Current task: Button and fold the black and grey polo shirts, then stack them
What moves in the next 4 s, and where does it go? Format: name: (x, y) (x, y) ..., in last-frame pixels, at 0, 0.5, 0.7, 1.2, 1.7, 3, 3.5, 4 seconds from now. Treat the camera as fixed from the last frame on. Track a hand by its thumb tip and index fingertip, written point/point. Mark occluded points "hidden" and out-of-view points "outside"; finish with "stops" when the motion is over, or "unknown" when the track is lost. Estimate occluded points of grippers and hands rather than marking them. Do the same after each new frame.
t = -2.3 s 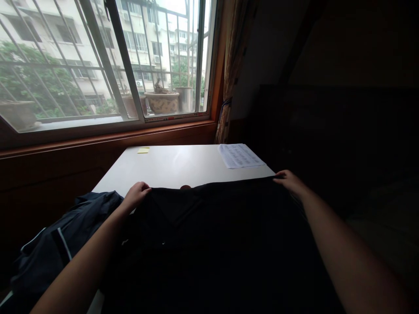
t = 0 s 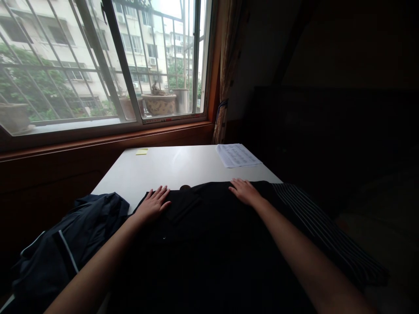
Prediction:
black polo shirt: (213, 244) (214, 240) (214, 241) (215, 240) (216, 239) (243, 295) (240, 294) (235, 295)
right hand: (230, 187)/(230, 181) (259, 180)/(257, 178) (258, 181)/(254, 178) (256, 179)/(257, 179) (267, 169)/(265, 170) unknown

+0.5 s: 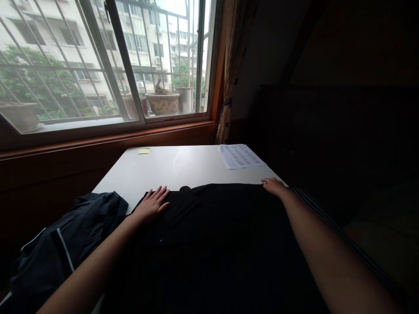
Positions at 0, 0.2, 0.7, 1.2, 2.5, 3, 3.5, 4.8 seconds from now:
black polo shirt: (213, 244) (213, 245) (214, 244) (215, 243) (239, 308) (237, 306) (231, 306) (230, 297)
left hand: (169, 204)/(170, 191) (163, 197)/(165, 188) (153, 194)/(154, 193) (150, 191)/(150, 190) (93, 297)/(100, 282) outside outside (133, 248)/(137, 236)
right hand: (263, 183)/(260, 181) (261, 183)/(257, 180) (259, 181)/(260, 182) (271, 172)/(269, 173) unknown

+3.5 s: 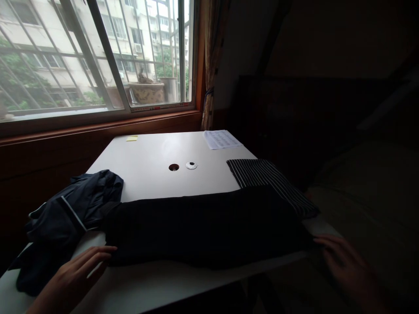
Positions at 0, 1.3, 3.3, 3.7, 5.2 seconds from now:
black polo shirt: (209, 229) (211, 229) (197, 223) (195, 193) (201, 195)
left hand: (107, 266)/(112, 259) (133, 206)/(135, 200) (118, 194)/(116, 192) (132, 176)/(128, 176) (142, 213)/(151, 211)
right hand: (322, 253)/(309, 238) (270, 190)/(267, 186) (274, 172)/(274, 171) (258, 158)/(257, 158) (276, 191)/(273, 183)

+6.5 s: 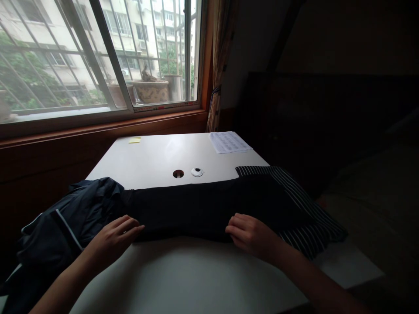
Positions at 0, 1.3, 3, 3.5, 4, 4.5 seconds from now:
black polo shirt: (203, 210) (208, 210) (213, 223) (193, 230) (187, 233) (195, 240)
left hand: (136, 233)/(146, 230) (160, 199)/(159, 185) (149, 233)/(157, 219) (145, 235)/(155, 220) (144, 232)/(154, 218) (151, 242)/(158, 242)
right hand: (233, 233)/(228, 236) (261, 189)/(260, 179) unknown

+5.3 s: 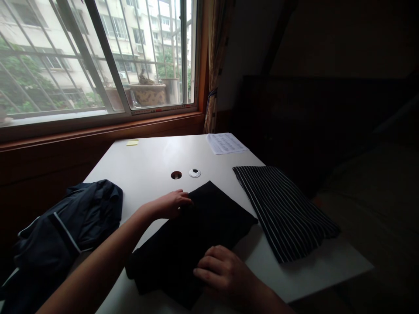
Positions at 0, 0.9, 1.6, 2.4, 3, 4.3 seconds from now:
black polo shirt: (193, 240) (192, 241) (186, 250) (187, 253) (192, 250) (193, 250)
left hand: (180, 209)/(194, 209) (170, 217)/(164, 218) (139, 232)/(140, 226) (162, 224)/(164, 219) (206, 190)/(204, 183) (204, 185)/(206, 184)
right hand: (202, 282)/(195, 273) (206, 285)/(201, 282) outside (256, 237)/(239, 225) (253, 230)/(248, 228) (261, 237)/(255, 241)

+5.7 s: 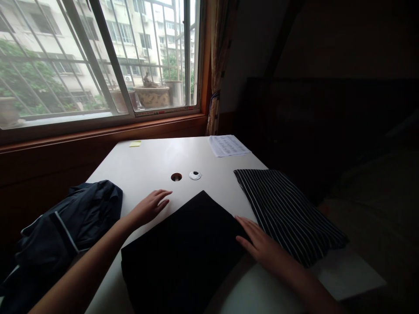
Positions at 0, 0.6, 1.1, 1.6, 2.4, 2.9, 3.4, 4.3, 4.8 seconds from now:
black polo shirt: (183, 251) (191, 251) (196, 242) (205, 230) (197, 212) (195, 213) (197, 216) stops
left hand: (169, 201)/(173, 194) (141, 248)/(147, 234) (151, 268)/(157, 247) (179, 293)/(183, 267) (175, 256)/(188, 241) (167, 249)/(168, 228) (166, 249)/(168, 230) (185, 188)/(184, 179) (176, 181)/(171, 174)
right hand: (239, 238)/(234, 218) (232, 227)/(236, 229) (220, 191)/(223, 192) (209, 178)/(210, 174) (204, 170)/(205, 165) (219, 215)/(218, 202) (231, 226)/(226, 217) (191, 185)/(190, 175) (204, 177)/(204, 170)

